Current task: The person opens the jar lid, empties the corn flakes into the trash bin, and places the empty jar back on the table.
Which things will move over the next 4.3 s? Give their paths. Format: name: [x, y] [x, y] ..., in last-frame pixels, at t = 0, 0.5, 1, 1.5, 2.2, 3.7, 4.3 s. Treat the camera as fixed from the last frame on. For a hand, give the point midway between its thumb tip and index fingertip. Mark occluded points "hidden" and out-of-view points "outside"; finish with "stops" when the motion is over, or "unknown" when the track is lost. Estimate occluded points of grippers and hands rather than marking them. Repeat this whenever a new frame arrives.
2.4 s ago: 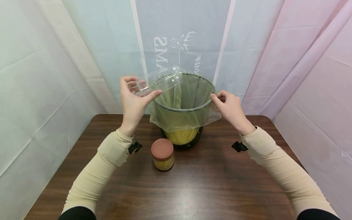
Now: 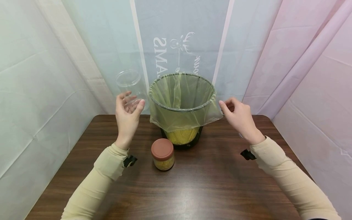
clear empty plastic jar: [132, 90] [131, 97] [132, 105] [133, 109] [134, 114] [129, 121] [129, 121]
left hand: [138, 96] [138, 101] [137, 109] [137, 115] [138, 119] [131, 126] [130, 125]
right hand: [225, 105] [226, 110] [225, 117] [222, 126] [219, 134] [231, 143] [236, 144]

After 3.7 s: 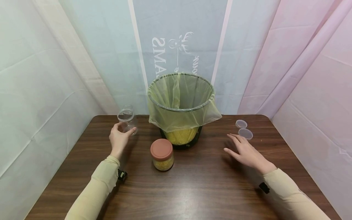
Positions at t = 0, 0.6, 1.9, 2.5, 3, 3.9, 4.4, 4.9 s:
left hand: [130, 127] [129, 126] [126, 128] [125, 128] [124, 127] [117, 126] [125, 130] [130, 134]
right hand: [230, 143] [235, 144] [242, 147] [243, 147] [243, 146] [231, 146] [216, 147] [199, 149]

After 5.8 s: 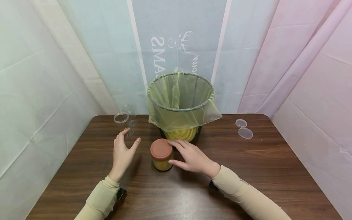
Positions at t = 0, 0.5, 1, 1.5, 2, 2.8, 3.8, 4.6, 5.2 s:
glass jar of corn flakes: [162, 159] [162, 159] [162, 159] [162, 160] [164, 162] [172, 162] [182, 153] [181, 151] [181, 150]
reddish-brown jar lid: [161, 149] [161, 149] [161, 149] [161, 149] [164, 151] [176, 149] [194, 140] stops
left hand: [135, 135] [135, 136] [136, 137] [138, 137] [143, 140] [160, 146] [177, 151] [184, 153] [185, 151]
right hand: [170, 153] [165, 151] [162, 151] [162, 152] [165, 154] [177, 152] [196, 141] [196, 141] [193, 135]

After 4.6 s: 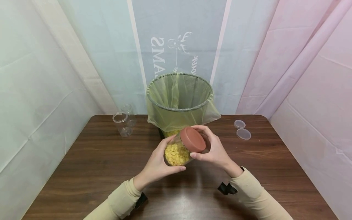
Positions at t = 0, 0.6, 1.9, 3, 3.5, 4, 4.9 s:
reddish-brown jar lid: [193, 139] [193, 137] [195, 138] [198, 142] stops
right hand: [194, 141] [192, 135] [191, 133] [193, 139] [194, 136] [199, 130] [199, 137]

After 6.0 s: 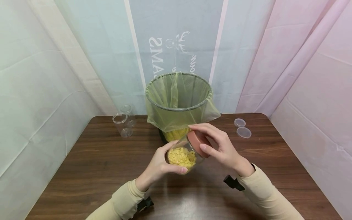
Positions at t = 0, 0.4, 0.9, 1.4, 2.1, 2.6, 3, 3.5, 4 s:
glass jar of corn flakes: [184, 154] [184, 151] [183, 150] [185, 151] [184, 150] [184, 149] [185, 149] [185, 147] [182, 144]
reddish-brown jar lid: [199, 143] [198, 140] [196, 139] [199, 140] [199, 138] [199, 137] [201, 135] [202, 134] [208, 134]
left hand: [189, 156] [188, 154] [187, 153] [188, 154] [188, 153] [188, 152] [190, 154] [189, 154] [184, 150]
right hand: [198, 136] [199, 131] [197, 131] [199, 133] [199, 130] [200, 132] [202, 129] [204, 127] [210, 129]

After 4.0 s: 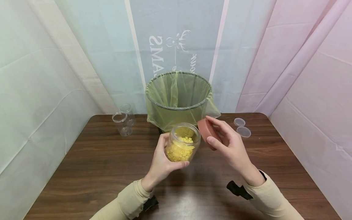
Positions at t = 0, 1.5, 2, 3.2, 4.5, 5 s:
glass jar of corn flakes: [183, 144] [158, 139] [154, 139] [144, 137] [137, 136] [136, 135]
reddish-brown jar lid: [208, 133] [226, 134] [231, 136] [240, 139] [246, 141] [246, 141]
left hand: [185, 150] [161, 145] [157, 145] [147, 143] [142, 142] [141, 142]
right hand: [211, 128] [228, 130] [233, 132] [241, 137] [249, 141] [250, 140]

